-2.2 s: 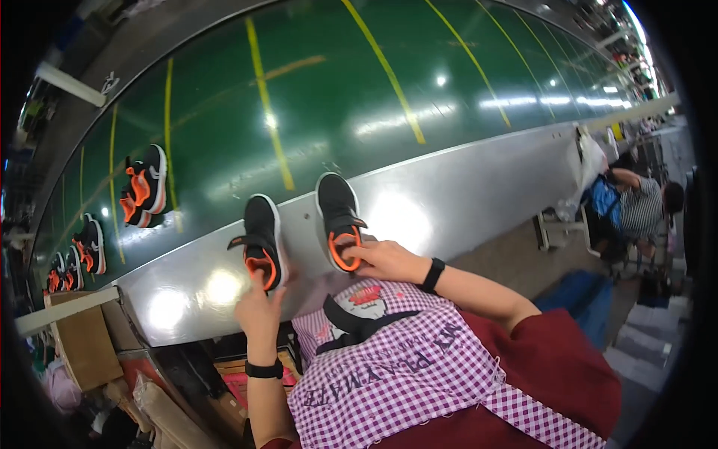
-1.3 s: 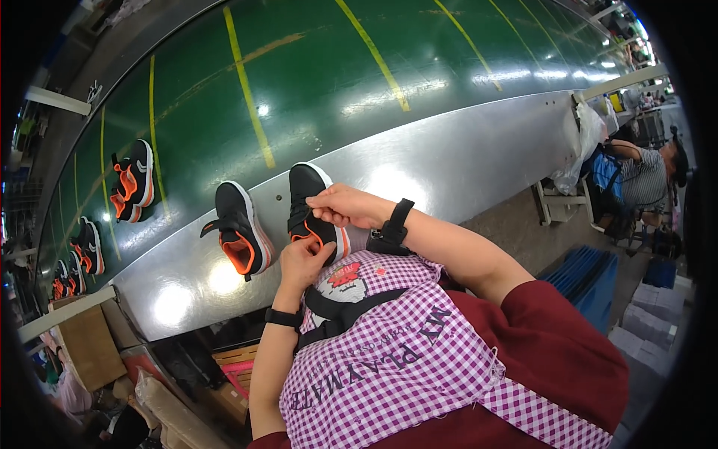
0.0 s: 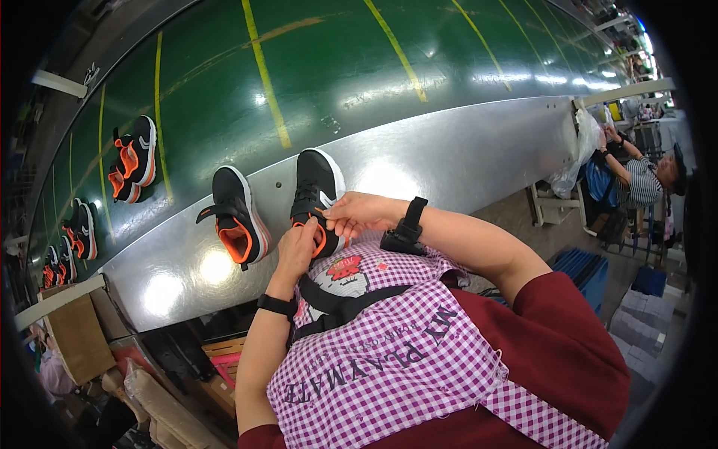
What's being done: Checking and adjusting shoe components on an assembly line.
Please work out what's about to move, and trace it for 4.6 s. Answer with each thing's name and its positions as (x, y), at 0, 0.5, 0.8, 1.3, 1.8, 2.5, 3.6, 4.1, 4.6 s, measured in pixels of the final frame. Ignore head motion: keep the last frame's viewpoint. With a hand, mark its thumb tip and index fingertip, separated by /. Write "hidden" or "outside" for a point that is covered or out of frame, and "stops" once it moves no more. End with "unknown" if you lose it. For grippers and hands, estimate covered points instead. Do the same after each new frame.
black and orange sneaker: (238, 216) (238, 216) (238, 216) (227, 214) (250, 228) (269, 234) (266, 231) (268, 229) (285, 201)
black and orange sneaker: (317, 199) (318, 197) (315, 198) (309, 203) (324, 191) (324, 191) (324, 191) (324, 191) (320, 184)
left hand: (310, 218)/(317, 242) (308, 215)/(316, 238) (311, 222)/(312, 221) (261, 247)/(251, 236) (295, 255)/(278, 248) (258, 231)/(270, 242) (283, 243)/(289, 260) (276, 237)/(282, 257) (289, 230)/(286, 225)
right hand: (322, 211)/(332, 230) (327, 192)/(341, 220) (314, 206)/(341, 224) (331, 225)/(340, 200) (373, 176)/(372, 161) (302, 260)/(313, 250) (300, 262)/(307, 250) (301, 259)/(306, 250) (315, 250)/(319, 233)

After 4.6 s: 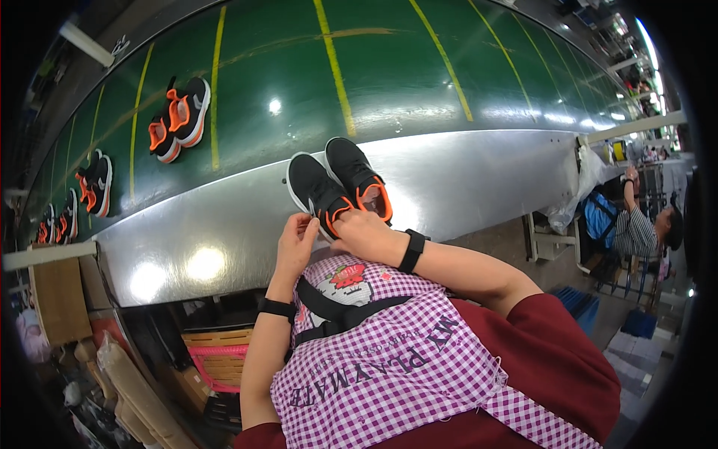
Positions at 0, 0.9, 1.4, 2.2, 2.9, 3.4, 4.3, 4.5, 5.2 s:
black and orange sneaker: (319, 194) (384, 55) (393, 45) stops
black and orange sneaker: (359, 180) (416, 57) (438, 59) stops
black and orange sneaker: (164, 136) (170, 123) (189, 153) (256, 226) stops
black and orange sneaker: (190, 111) (197, 106) (213, 133) (318, 187) (339, 202) (339, 203) (345, 198) (346, 200) (340, 203)
left hand: (317, 223)/(312, 220) (197, 156)/(184, 136) (212, 167)/(198, 166) (329, 196)/(336, 175) (329, 210)/(331, 193) (331, 224)/(336, 209) (330, 229)/(343, 209) (327, 228)/(340, 210) (325, 224)/(337, 203)
right hand: (338, 246)/(344, 231) (399, 91)/(403, 66) (368, 210)/(365, 202) (329, 207)/(331, 173) (347, 220)/(350, 186) (350, 222)/(351, 197) (357, 192)/(357, 207) (355, 196)/(359, 214) (342, 214)/(350, 229)

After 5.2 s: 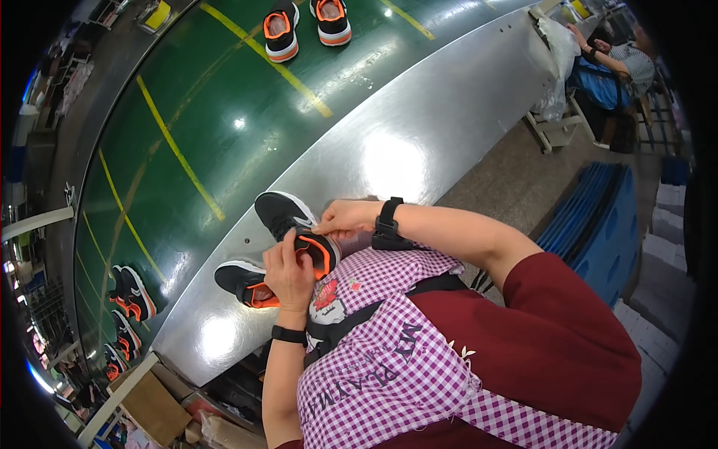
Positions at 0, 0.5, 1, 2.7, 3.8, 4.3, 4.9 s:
black and orange sneaker: (248, 284) (248, 284) (248, 284) (258, 278) (260, 275) (269, 270) (283, 204)
black and orange sneaker: (297, 232) (296, 227) (303, 196) (286, 214) (286, 214) (287, 203) (319, 179)
left hand: (299, 253)/(296, 232) (309, 243)/(307, 220) (248, 306)/(243, 298) (273, 275)/(287, 286) (281, 273)/(289, 288) (255, 286)/(263, 278) (291, 204)/(278, 191)
right hand: (313, 230)/(328, 238) (324, 253)/(333, 228) (328, 201)/(337, 188) (302, 287)/(314, 271) (299, 289)/(308, 276) (317, 247)/(293, 249) (329, 246)/(319, 220)

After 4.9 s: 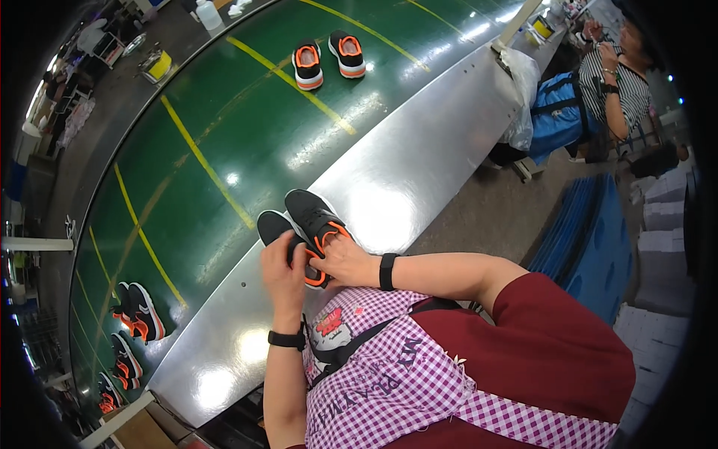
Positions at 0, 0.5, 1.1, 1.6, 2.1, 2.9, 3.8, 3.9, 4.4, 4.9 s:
black and orange sneaker: (291, 246) (278, 250) (227, 139) (219, 144) stops
black and orange sneaker: (320, 224) (316, 228) (249, 114) (245, 123) stops
black and orange sneaker: (127, 311) (127, 311) (127, 311) (127, 311) (149, 346) (207, 376) stops
black and orange sneaker: (145, 312) (145, 312) (145, 312) (145, 312) (161, 318) (242, 315) (251, 316) (250, 317) (253, 311) (253, 308)
left hand: (296, 247)/(285, 235) (336, 254)/(335, 251) (258, 336)/(249, 330) (175, 350)/(155, 341) (180, 327)/(169, 326) (287, 333)/(270, 330) (279, 327)/(278, 333) (278, 327)/(277, 333) (271, 323)/(276, 329) (270, 324)/(276, 329)
right hand: (330, 286)/(320, 262) (322, 297)/(310, 277) (271, 157)/(267, 139) (308, 243)/(296, 227) (307, 300)/(303, 293) (260, 301)/(274, 306) (248, 318)/(270, 322) (245, 318)/(266, 324) (251, 312)/(266, 319) (256, 317)/(273, 324)

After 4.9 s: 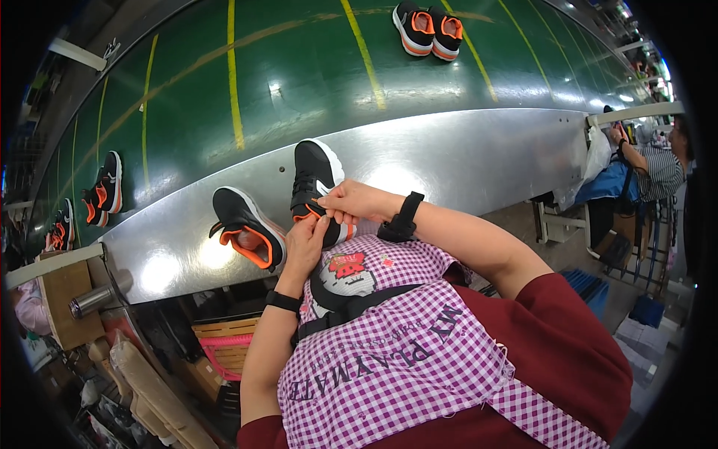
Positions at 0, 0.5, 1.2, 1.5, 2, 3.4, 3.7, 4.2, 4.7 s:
black and orange sneaker: (249, 228) (249, 228) (249, 228) (249, 228) (249, 228) (276, 212) (280, 213) stops
black and orange sneaker: (320, 189) (331, 186) (326, 186) (328, 183) (329, 188) (370, 158) stops
left hand: (324, 216)/(320, 226) (349, 220)/(346, 208) (338, 207)/(342, 197) (338, 202)/(340, 198) (312, 229)/(303, 211) (284, 222)/(276, 206) (298, 210)/(292, 194) (309, 226)/(308, 211) (254, 197)/(269, 211)
right hand: (318, 199)/(330, 217) (348, 189)/(353, 193) (346, 208)/(353, 190) (351, 202)/(347, 171) (358, 207)/(362, 203) (308, 207)/(304, 189) (311, 211)/(305, 192) (327, 226)/(322, 206) (311, 259)/(323, 242)

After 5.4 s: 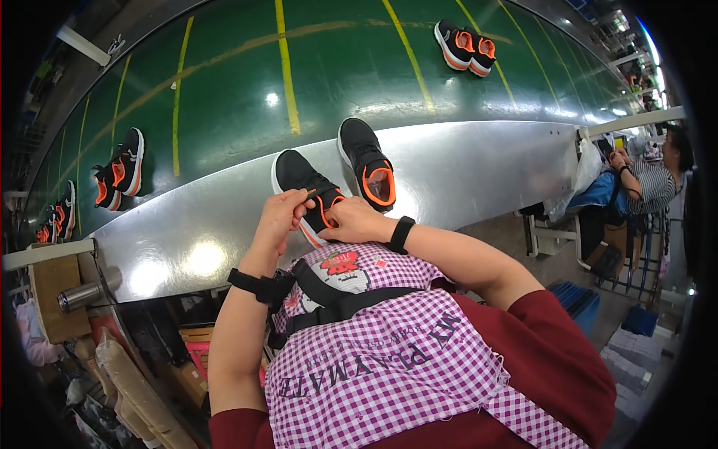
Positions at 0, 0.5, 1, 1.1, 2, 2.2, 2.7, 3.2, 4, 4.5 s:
black and orange sneaker: (307, 194) (307, 192) (306, 191) (307, 190) (313, 189) (311, 191) (330, 175) (342, 181) (367, 60) (363, 24)
black and orange sneaker: (367, 164) (367, 164) (367, 164) (367, 164) (367, 164) (367, 164) (367, 164) (370, 165) (398, 52) (398, 18)
left hand: (304, 189)/(311, 206) (306, 198)/(311, 216) (315, 212)/(319, 227) (318, 210)/(321, 227) (312, 193)/(312, 221) (321, 200)/(308, 226) (322, 204)/(323, 208) (310, 206)/(314, 201) (307, 227)/(269, 204) (313, 224)/(276, 202)
right hand: (324, 237)/(341, 229) (325, 237)/(342, 231) (325, 237)/(342, 232) (326, 236)/(342, 232) (330, 231)/(349, 227) (327, 230)/(348, 226) (334, 220)/(341, 219) (355, 230)/(353, 215) (369, 100)/(376, 81) (357, 149)/(356, 119)

